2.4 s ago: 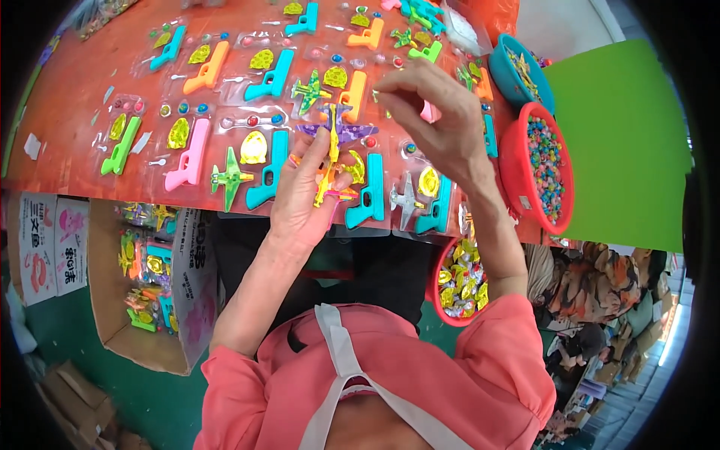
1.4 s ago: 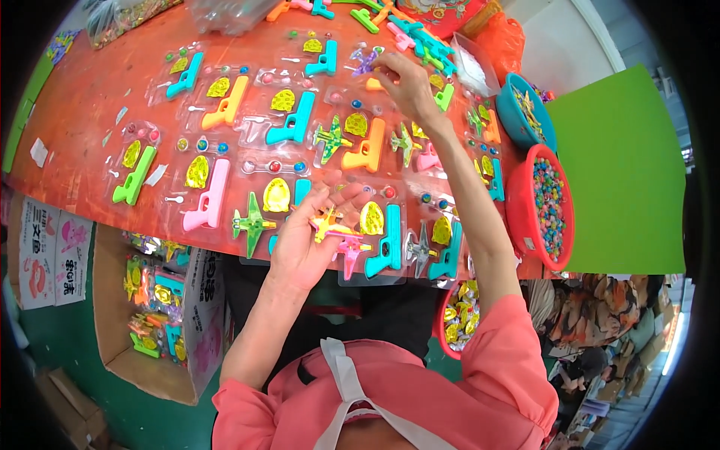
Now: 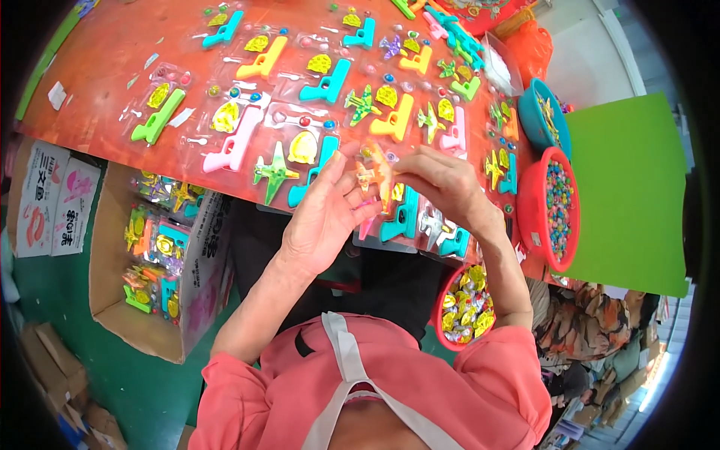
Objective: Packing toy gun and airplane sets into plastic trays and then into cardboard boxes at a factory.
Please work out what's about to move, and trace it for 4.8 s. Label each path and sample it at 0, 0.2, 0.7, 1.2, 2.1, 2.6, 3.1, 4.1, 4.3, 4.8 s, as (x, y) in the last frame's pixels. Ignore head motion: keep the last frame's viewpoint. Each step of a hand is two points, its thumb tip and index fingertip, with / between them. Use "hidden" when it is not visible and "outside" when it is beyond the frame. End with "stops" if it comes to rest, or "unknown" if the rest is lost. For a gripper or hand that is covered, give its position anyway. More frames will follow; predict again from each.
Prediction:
orange toy airplane: (377, 177) (371, 128) (332, 26) (325, 29) (332, 28) stops
purple dotted toy airplane: hidden hidden hidden hidden hidden hidden hidden (551, 108) (528, 114) (435, 145)
left hand: (331, 156)/(357, 149) (320, 148)/(331, 127) (338, 185)/(347, 152) (340, 193)/(348, 160) (351, 200)/(360, 173) (444, 219)/(448, 207) (457, 217)/(455, 208) (536, 127)/(509, 104) (471, 96)/(475, 97) (286, 122)/(315, 119)
right hand: (404, 183)/(399, 168) (397, 137)/(396, 125) (346, 28)/(344, 20) (338, 26)/(328, 20) (449, 27)/(455, 14) (541, 129)/(554, 117) (527, 124)/(532, 110) (555, 119)/(562, 93) (464, 137)/(461, 119) (322, 188)/(314, 153)

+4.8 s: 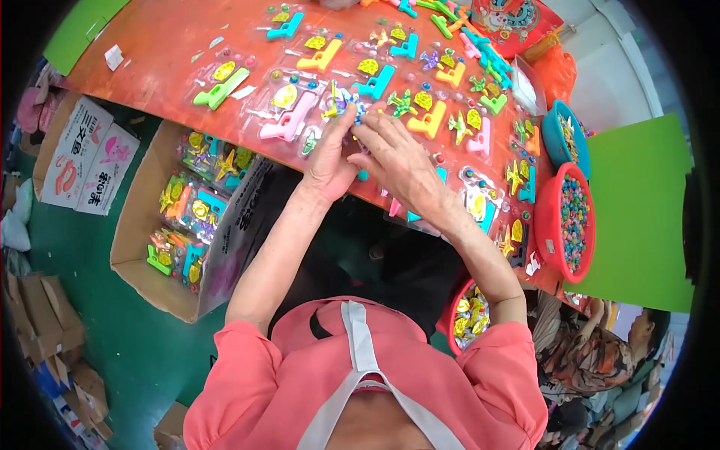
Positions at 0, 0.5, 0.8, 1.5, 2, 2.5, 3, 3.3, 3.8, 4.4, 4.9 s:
grey toy airplane: hidden (377, 153) (386, 167) (413, 127) (332, 130) (359, 76) (345, 73) (345, 71) (346, 81) (341, 75) (341, 75)
blue and white toy airplane: (347, 101) (342, 140) (352, 157) (307, 198) (273, 200) (260, 193) (255, 178) (257, 178) (258, 172) (277, 150) (256, 111)
purple and yellow toy airplane: hidden (363, 177) (373, 192) (331, 227) (296, 222) (283, 211) (277, 193) (279, 193) (281, 185) (267, 189) (256, 192)
yellow, purple and white toy airplane: hidden hidden hidden (285, 194) (251, 201) (237, 196) (231, 183) (234, 183) (236, 176) (244, 148) (222, 178)
purple dotted toy airplane: (460, 139) (340, 173) (347, 188) (307, 229) (278, 231) (265, 224) (259, 211) (262, 212) (264, 205) (273, 181) (244, 196)
left hand: (340, 103)/(363, 106) (336, 141)/(354, 131) (345, 156)/(362, 146) (304, 199)/(312, 179) (271, 206)/(273, 182) (257, 203)/(260, 177) (249, 188)/(256, 166) (252, 189)/(265, 175) (253, 179)/(269, 167) (245, 149)/(276, 137) (225, 181)/(243, 162)
right hand: (363, 162)/(360, 130) (405, 119)/(403, 111) (402, 142)/(395, 134) (432, 135)/(428, 131) (353, 128)/(353, 125) (374, 76)/(375, 75) (359, 76)/(364, 72) (363, 73)/(364, 68) (358, 79)/(346, 71) (296, 140)/(289, 131) (273, 108)/(269, 100)

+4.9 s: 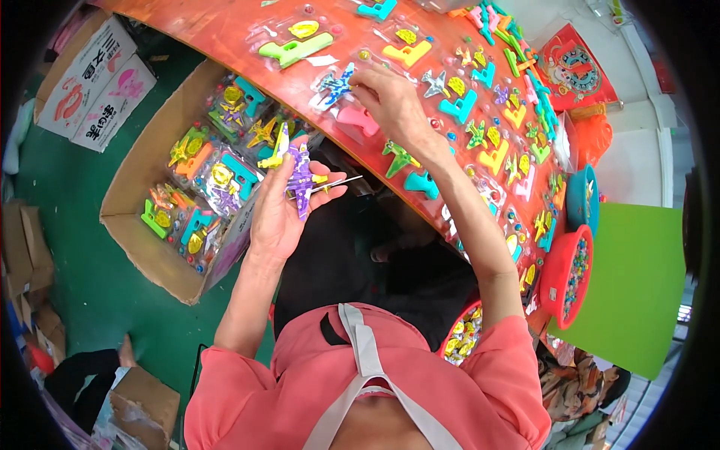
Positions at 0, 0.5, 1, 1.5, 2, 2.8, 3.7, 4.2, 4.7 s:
purple and yellow toy airplane: (328, 183) (317, 142) (356, 136) (394, 106) (390, 163) (382, 30) stops
yellow, purple and white toy airplane: (278, 151) (264, 127) (296, 113) (296, 111) (352, 140) (289, 128) (325, 115) (341, 47) (314, 10)
purple dotted toy airplane: (300, 180) (286, 149) (332, 139) (330, 141) (362, 155) (305, 156) (337, 134) (302, 152) (284, 143)
left hand: (285, 157)/(306, 139) (264, 131)/(291, 109) (306, 116)/(321, 95) (316, 111)/(339, 100) (379, 163)/(380, 151) (297, 137)/(306, 143) (336, 134)/(339, 131) (300, 142)/(304, 140) (265, 133)/(285, 126)
right hand: (357, 91)/(354, 80) (363, 97)/(360, 88) (366, 146)/(371, 136) (407, 135)/(414, 128) (403, 142)/(399, 126) (390, 31)/(393, 32) (334, 84)/(329, 68) (354, 38)/(352, 28) (329, 14)/(332, 9)

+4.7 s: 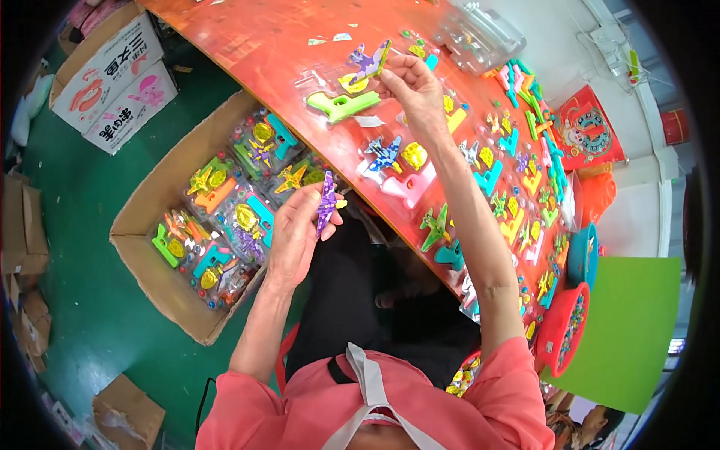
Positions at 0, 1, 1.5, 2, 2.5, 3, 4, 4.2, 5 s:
yellow, purple and white toy airplane: (369, 63) (351, 56) (367, 54) (361, 70) (417, 51) (327, 65) (317, 79) stops
purple dotted toy airplane: (327, 204) (329, 208) (329, 209) (329, 216) (331, 218) (326, 219) (320, 200) (316, 179) (414, 198)
right hand: (385, 71)/(387, 65) (365, 68)/(367, 60) (385, 65)/(379, 64) (394, 71)/(385, 73) (440, 60)/(434, 59) (344, 65)/(346, 65) (333, 77)/(334, 69) (356, 93)/(357, 87) (399, 206)/(395, 186)

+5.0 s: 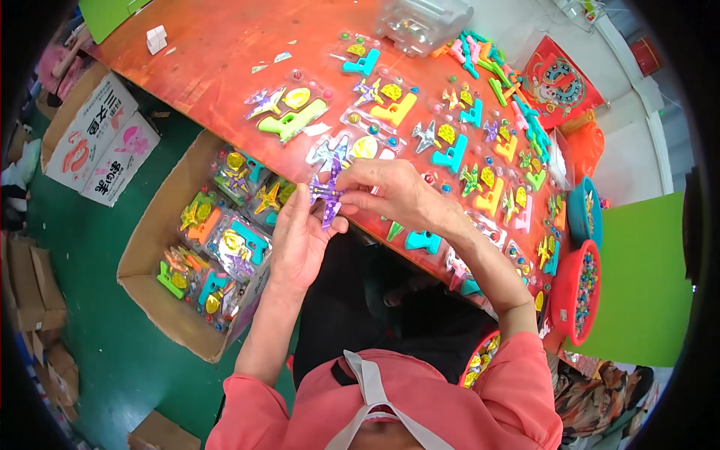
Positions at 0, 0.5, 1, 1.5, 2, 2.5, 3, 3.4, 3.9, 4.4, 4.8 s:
purple dotted toy airplane: (330, 192) (342, 51) (333, 58) (338, 63) (333, 60) (327, 57) stops
left hand: (297, 182)/(330, 172) (376, 275)/(376, 269) (370, 275)/(367, 266) (369, 271)/(368, 261) (366, 268)/(366, 260) (368, 265)/(366, 257) (368, 264)/(367, 257) (369, 263)/(367, 258) (367, 262)/(364, 258) (367, 258)/(366, 253) (392, 286)/(391, 277)
right hand: (348, 203)/(340, 186) (356, 52)/(355, 45) (346, 55)/(339, 51) (341, 58)/(331, 56) (312, 74)/(330, 64) (386, 56)/(387, 48) (352, 61)/(358, 48) (375, 113)/(373, 84) (364, 115)/(360, 91) (490, 117)/(485, 102) (539, 311)/(539, 305)

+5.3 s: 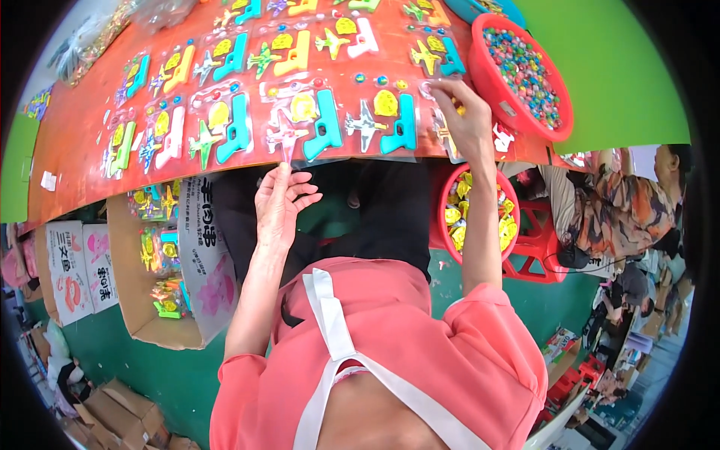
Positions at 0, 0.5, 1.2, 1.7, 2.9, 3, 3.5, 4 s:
clear tray with teal gun and silver airplane: (381, 116) (385, 128) (400, 199) (399, 215) (382, 215) (379, 212) (373, 216) (361, 207)
left hand: (282, 168)/(291, 170) (353, 155)/(364, 160) (372, 204)/(375, 173) (373, 223)/(377, 187) (355, 223)/(362, 189) (350, 222)/(358, 188) (345, 223)/(351, 190) (334, 215)/(340, 183)
right hand: (435, 96)/(435, 87) (396, 86)/(395, 81) (430, 130)/(425, 118) (378, 162)/(377, 146) (422, 122)/(420, 113) (427, 144)/(425, 131) (406, 169)/(398, 156) (368, 165)/(358, 147)

